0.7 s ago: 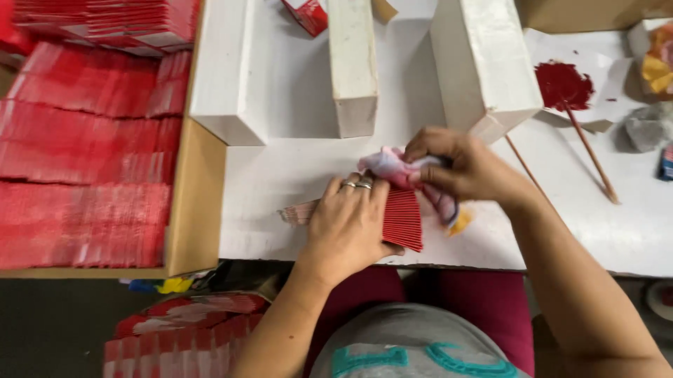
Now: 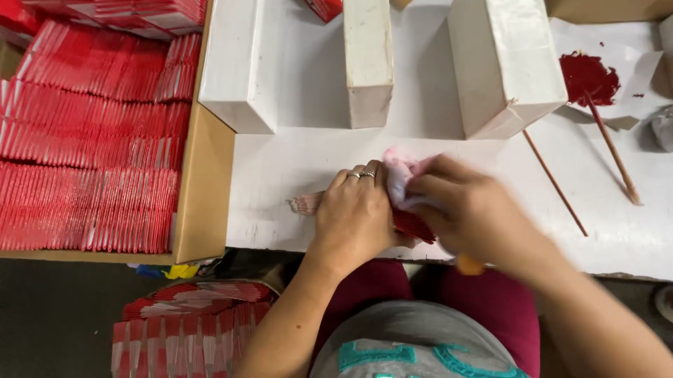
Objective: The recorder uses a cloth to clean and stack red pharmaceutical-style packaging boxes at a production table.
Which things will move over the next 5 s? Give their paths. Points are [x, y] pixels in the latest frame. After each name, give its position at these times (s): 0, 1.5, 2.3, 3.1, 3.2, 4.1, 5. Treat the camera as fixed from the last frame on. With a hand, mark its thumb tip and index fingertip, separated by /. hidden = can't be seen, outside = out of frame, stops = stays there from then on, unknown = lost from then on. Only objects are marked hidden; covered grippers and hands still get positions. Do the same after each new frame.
stack of flat red cartons: [385, 215] [380, 205] [383, 215] [378, 194] [389, 212] [415, 258] [410, 236]
stained pink and yellow cloth: [414, 193] [417, 209] [432, 188] [521, 180] [517, 198] [487, 157] [468, 181]
left hand: [412, 240]/[389, 183] [401, 224]/[381, 133] [399, 228]/[380, 135] [392, 237]/[362, 141] [390, 248]/[368, 158] [391, 291]/[390, 193] [398, 267]/[357, 171]
right hand: [426, 208]/[421, 189] [438, 235]/[429, 216] [432, 208]/[424, 189] [508, 173]/[522, 154] [513, 197]/[523, 183] [494, 142]/[484, 131] [421, 310]/[456, 186]

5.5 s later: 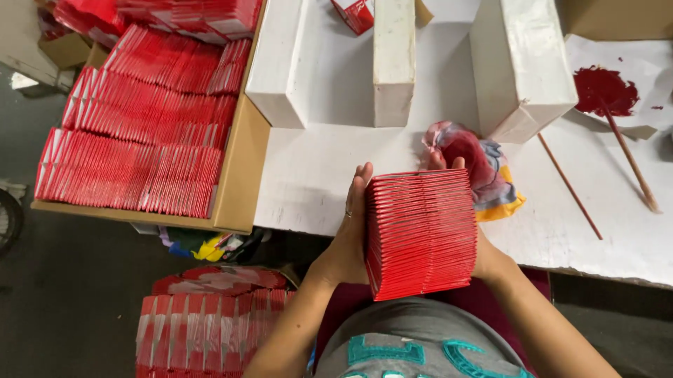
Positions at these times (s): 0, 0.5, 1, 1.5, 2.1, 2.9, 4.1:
stack of flat red cartons: [421, 233] [414, 196] [292, 188] [325, 210] [110, 49] [154, 55] [164, 86]
left hand: [408, 261]/[351, 177] [388, 284]/[323, 173] [263, 192]/[251, 156] [304, 220]/[290, 165] [82, 130]/[19, 3] [120, 31]/[148, 18] [137, 39]/outside
right hand: [411, 259]/[430, 176] [418, 245]/[420, 187] [295, 183]/[302, 116] [313, 225]/[284, 129] [188, 81]/[82, 19] [156, 103]/[87, 70] [201, 134]/[161, 58]

